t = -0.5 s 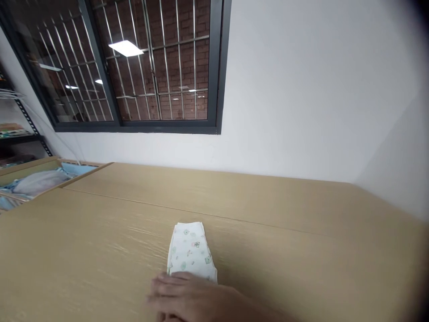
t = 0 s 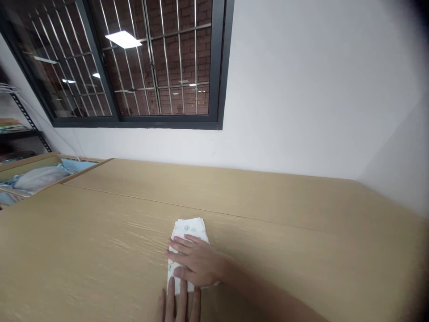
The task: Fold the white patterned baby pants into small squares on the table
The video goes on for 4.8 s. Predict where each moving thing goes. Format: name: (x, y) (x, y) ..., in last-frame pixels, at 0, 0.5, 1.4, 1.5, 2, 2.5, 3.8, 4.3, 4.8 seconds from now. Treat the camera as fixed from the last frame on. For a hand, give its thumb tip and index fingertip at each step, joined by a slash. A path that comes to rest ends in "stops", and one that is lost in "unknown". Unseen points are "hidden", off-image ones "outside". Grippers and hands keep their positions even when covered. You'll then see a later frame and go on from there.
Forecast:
white patterned baby pants: (190, 254) (192, 258) (192, 248) (191, 244) (189, 233) (190, 230) (189, 230) (192, 224) (194, 234)
right hand: (175, 274)/(165, 254) (180, 242)/(174, 224) (214, 281)/(201, 261) (213, 262)/(202, 260) (202, 224)/(202, 229) (204, 222)/(205, 215) (196, 247)/(194, 222) (207, 230)/(197, 219) (199, 211)/(202, 203)

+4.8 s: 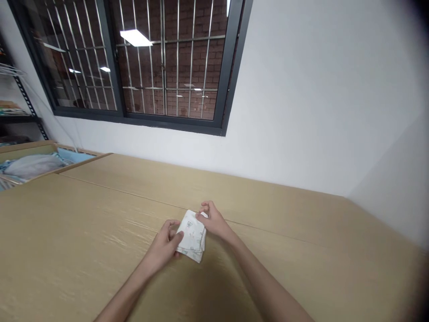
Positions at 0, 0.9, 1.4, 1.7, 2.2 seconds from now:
left hand: (183, 230)/(180, 225) (197, 275)/(200, 260) (201, 283)/(202, 252) (202, 281)/(200, 250) (191, 248)/(191, 243)
right hand: (198, 214)/(201, 205) (176, 251)/(167, 253) (183, 239)/(176, 226) (190, 225)/(186, 213) (199, 217)/(198, 210)

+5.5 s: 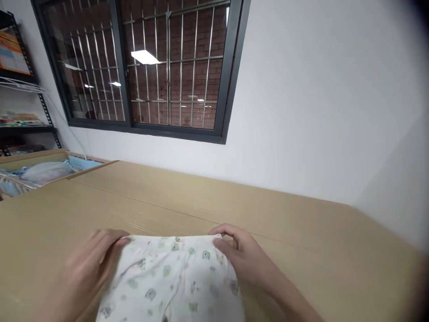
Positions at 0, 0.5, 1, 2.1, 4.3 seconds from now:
white patterned baby pants: (172, 282) (187, 264) (188, 254) (189, 249) (183, 266)
left hand: (122, 246)/(127, 240) (167, 215)/(169, 220) (170, 207)/(172, 210) (172, 205)/(174, 207) outside
right hand: (212, 240)/(209, 243) (217, 222)/(212, 224) (213, 212)/(210, 214) (214, 210)/(212, 213) (213, 212)/(210, 210)

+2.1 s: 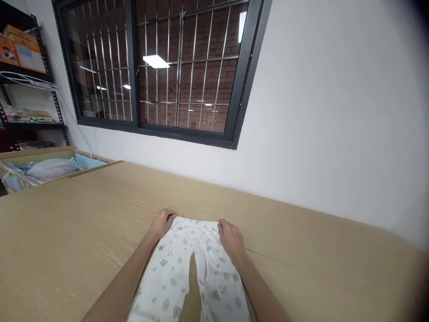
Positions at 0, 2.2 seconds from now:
white patterned baby pants: (191, 268) (184, 292)
left hand: (174, 214)/(177, 216) outside

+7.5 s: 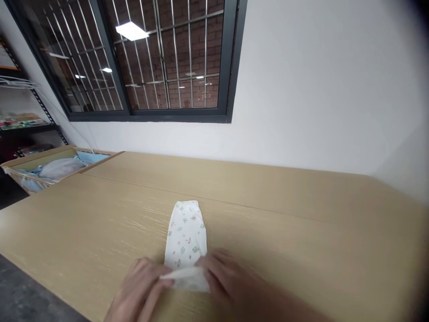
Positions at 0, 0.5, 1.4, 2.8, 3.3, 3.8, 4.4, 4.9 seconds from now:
white patterned baby pants: (186, 246) (187, 227) (188, 229) (188, 227) (187, 213) stops
left hand: (163, 280)/(173, 276) (177, 200)/(178, 204) (197, 272)/(193, 255) (170, 247)/(177, 246) (177, 207)/(175, 210) (177, 212)/(175, 201) (194, 217)/(184, 203) (194, 222)/(181, 204)
right hand: (206, 274)/(201, 280) (196, 200)/(191, 202) (163, 276)/(151, 257) (200, 260)/(193, 236) (196, 211)/(196, 213) (196, 205)/(200, 200) (187, 219)/(183, 203) (192, 224)/(190, 203)

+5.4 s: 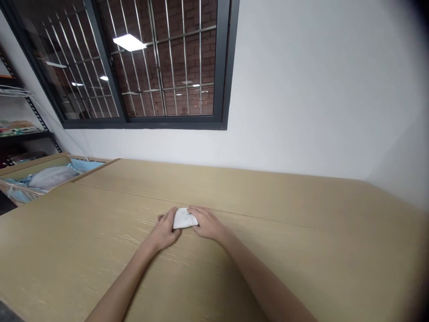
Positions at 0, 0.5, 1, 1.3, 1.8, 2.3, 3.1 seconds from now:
white patterned baby pants: (184, 218) (192, 221) (197, 227) (196, 222) (195, 227) stops
left hand: (179, 228)/(179, 210) (185, 224)/(180, 212) (190, 235)/(189, 230) (206, 258)/(202, 251) (205, 258)/(201, 247) (203, 251)/(202, 241) (188, 228)/(186, 235)
right hand: (194, 225)/(186, 212) (196, 205)/(201, 195) (196, 205)/(196, 196) (178, 242)/(171, 236) (189, 232)/(183, 223) (200, 214)/(197, 203) (202, 215)/(202, 212)

